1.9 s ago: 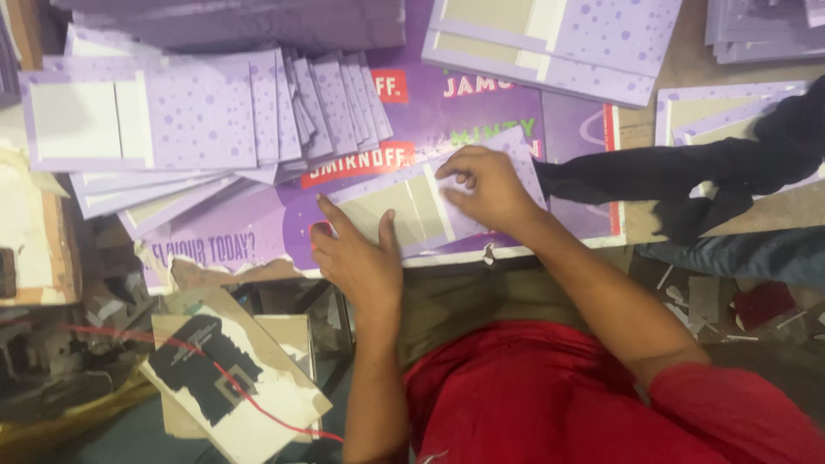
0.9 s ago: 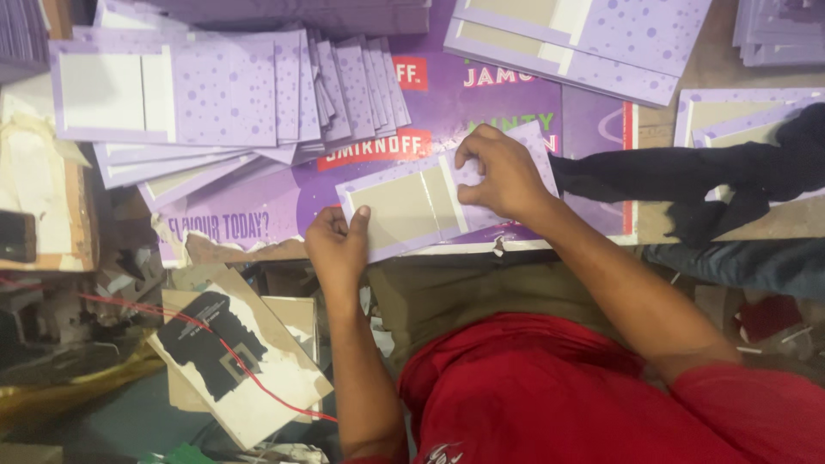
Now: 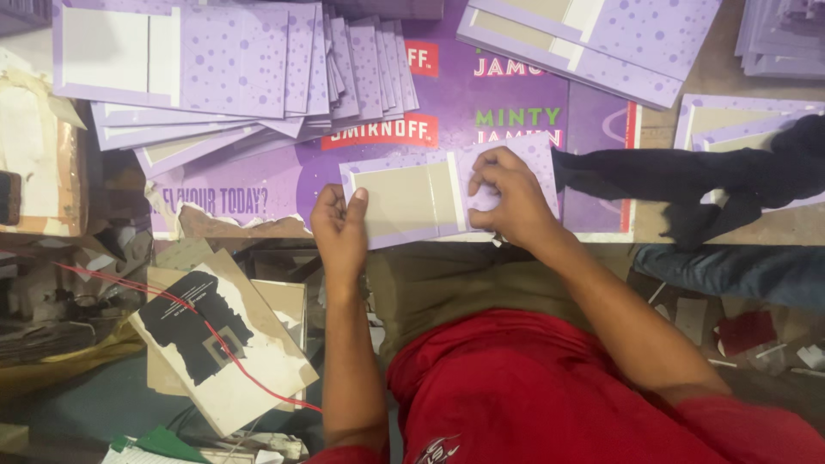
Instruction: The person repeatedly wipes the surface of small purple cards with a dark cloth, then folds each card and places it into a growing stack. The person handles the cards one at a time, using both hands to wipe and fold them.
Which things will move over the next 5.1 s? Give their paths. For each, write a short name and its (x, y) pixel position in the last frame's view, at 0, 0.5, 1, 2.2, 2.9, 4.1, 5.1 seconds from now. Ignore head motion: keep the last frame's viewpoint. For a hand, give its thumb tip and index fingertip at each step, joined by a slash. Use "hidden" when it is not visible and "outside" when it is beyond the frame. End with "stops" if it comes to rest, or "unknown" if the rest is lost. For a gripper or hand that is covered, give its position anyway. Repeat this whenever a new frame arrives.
purple dotted card: (451, 193) (455, 187) (449, 193) (449, 196) (449, 192) (536, 153) (464, 190)
left hand: (362, 192)/(362, 196) (368, 202)/(366, 201) (360, 202)/(361, 197) (362, 208)/(363, 197) (360, 206)/(361, 195) (455, 281)/(423, 301) (398, 204)/(398, 186)
right hand: (474, 219)/(477, 196) (468, 184)/(479, 173) (475, 231)/(474, 192) (476, 239)/(473, 189) (474, 224)/(473, 183) (561, 154)/(590, 138) (507, 163)/(529, 124)

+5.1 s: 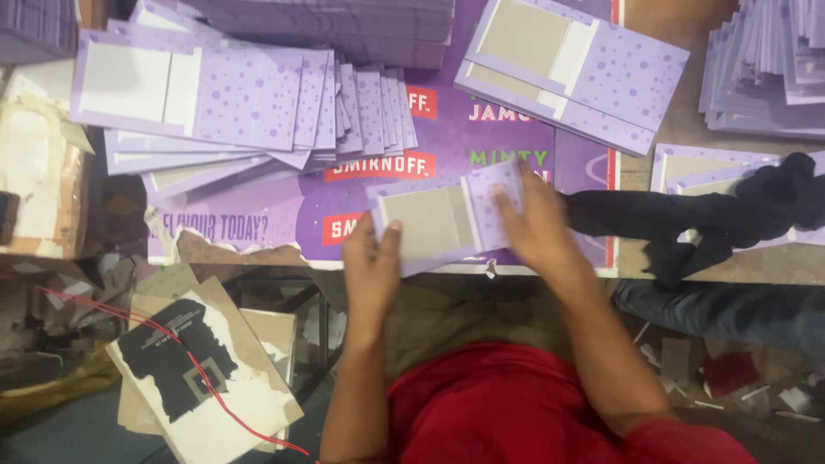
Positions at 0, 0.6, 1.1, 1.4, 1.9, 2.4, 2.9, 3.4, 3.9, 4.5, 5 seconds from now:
purple dotted card: (458, 217) (418, 208) (429, 206) (432, 188) (405, 217) (344, 206) (439, 240) (421, 234) (195, 109) stops
purple dotted card: (576, 59) (576, 59) (576, 59) (576, 59) (576, 59) (576, 59) (576, 59) (576, 59) (576, 59) (642, 41) (687, 33)
black cloth: (703, 217) (693, 197) (506, 234) (415, 199) (491, 157) (537, 153) (648, 222) (549, 153) (567, 164) (591, 170) (589, 160)
left hand: (395, 228)/(395, 211) (345, 219)/(341, 211) (358, 218)/(353, 215) (359, 224)/(355, 211) (334, 242)/(326, 225) (240, 296)/(217, 274) (376, 308)/(365, 312) (362, 300)/(356, 306) (72, 107)/(42, 80) (556, 80)/outside (560, 71)/outside
right hand: (498, 193)/(518, 157) (710, 182)/(744, 173) (508, 292)/(519, 263) (437, 177)/(452, 173) (494, 170)/(507, 161) (502, 186)/(512, 165) (651, 227)/(682, 219) (496, 168)/(511, 163) (512, 168)/(529, 156) (532, 189)/(550, 167) (519, 196)/(542, 166)

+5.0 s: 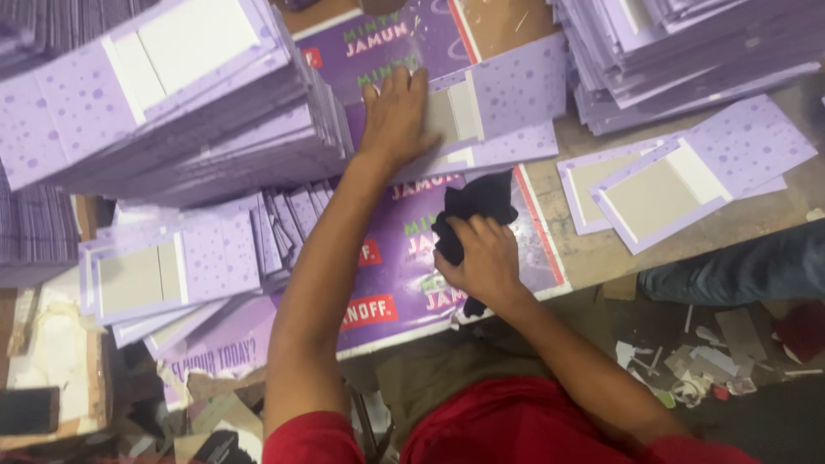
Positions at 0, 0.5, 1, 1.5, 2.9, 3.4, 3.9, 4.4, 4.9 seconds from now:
purple dotted card: (474, 106) (399, 314) (394, 342) (389, 288) (363, 330) (352, 306) (362, 326) (372, 318) (360, 305)
black cloth: (474, 213) (418, 303) (476, 221) (370, 299) (594, 222) (567, 227) stops
left hand: (440, 141)/(420, 79) (372, 298)/(355, 301) (359, 359)/(340, 349) (397, 359)/(392, 348) (303, 373)/(307, 348) (345, 310)/(322, 285) (396, 305)/(362, 255) (394, 276)/(382, 257) (374, 288)/(359, 261)
right hand: (443, 254)/(454, 222) (428, 329)/(426, 290) (470, 212)/(489, 184) (372, 314)/(371, 288) (573, 224)/(632, 178) (408, 262)/(405, 250) (408, 276)/(410, 261) (411, 268)/(417, 258) (398, 257)/(417, 251)

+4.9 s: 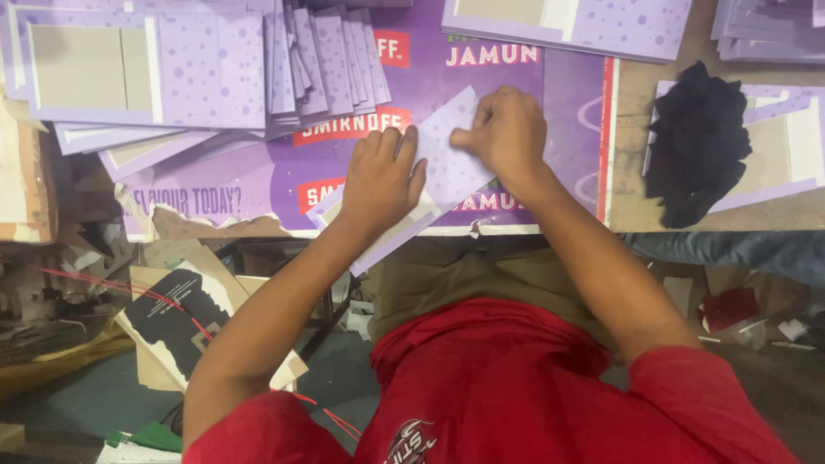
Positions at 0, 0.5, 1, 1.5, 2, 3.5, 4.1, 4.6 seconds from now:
purple dotted card: (415, 180) (410, 182) (404, 180) (407, 180) (408, 178) (397, 200) (435, 151) (446, 150)
left hand: (424, 167)/(415, 131) (448, 219)/(416, 126) (448, 220)/(417, 128) (448, 216)/(416, 124) (448, 214)/(418, 126) (445, 212)/(431, 143) (405, 186)/(335, 140) (399, 165)/(403, 153)
right hand: (456, 138)/(483, 136) (464, 149)/(498, 151) (465, 149)/(492, 145) (466, 149)/(498, 154) (489, 181)/(519, 183) (462, 175)/(463, 142) (450, 171)/(444, 148) (458, 154)/(450, 139)

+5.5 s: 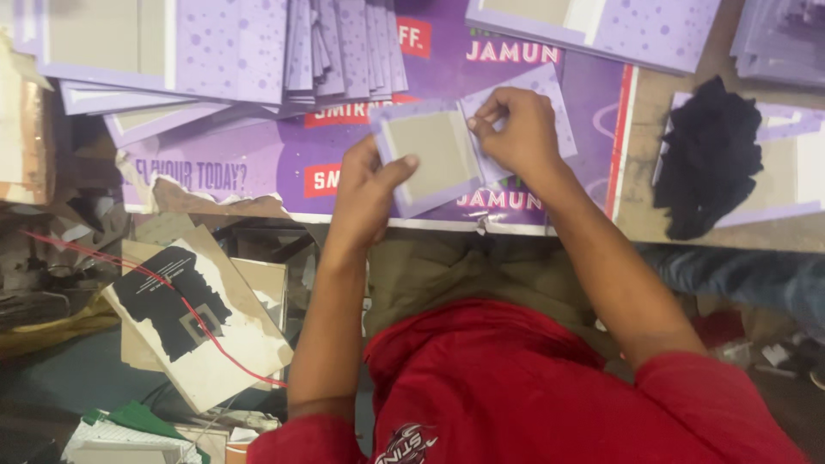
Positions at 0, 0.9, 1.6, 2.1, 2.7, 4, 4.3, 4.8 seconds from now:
purple dotted card: (470, 139) (467, 140) (476, 135) (368, 138) (182, 49) stops
small stack of purple cards: (586, 23) (586, 23) (586, 23) (586, 23) outside (567, 34) (559, 34) (567, 46)
left hand: (413, 160)/(420, 137) (484, 155)/(460, 100) (475, 145)/(466, 101) (343, 189)/(366, 152) (381, 173)/(335, 64) (470, 73)/(447, 20) (474, 75)/(454, 25) (451, 52)/(444, 17)
right hand: (476, 123)/(484, 120) (480, 123)/(486, 116) (549, 149)/(582, 110) (519, 177)/(505, 141) (592, 54)/outside (510, 77)/outside (521, 46)/outside (520, 78)/outside

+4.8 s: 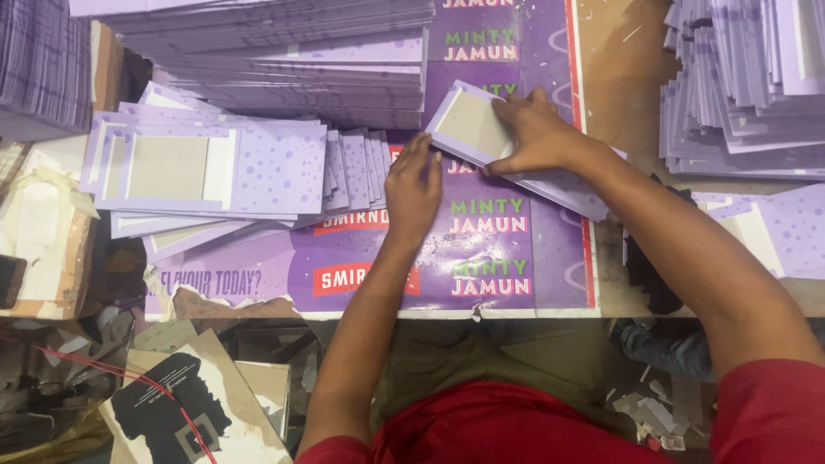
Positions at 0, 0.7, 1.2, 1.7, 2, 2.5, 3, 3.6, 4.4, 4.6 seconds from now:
right hand: (493, 174)/(500, 104) (500, 179)/(486, 121) (498, 159)/(486, 122) (494, 177)/(487, 122) (499, 178)/(494, 123) (500, 175)/(498, 124) (496, 177)/(500, 133) (495, 176)/(507, 137) (458, 186)/(443, 130) (461, 187)/(443, 134)

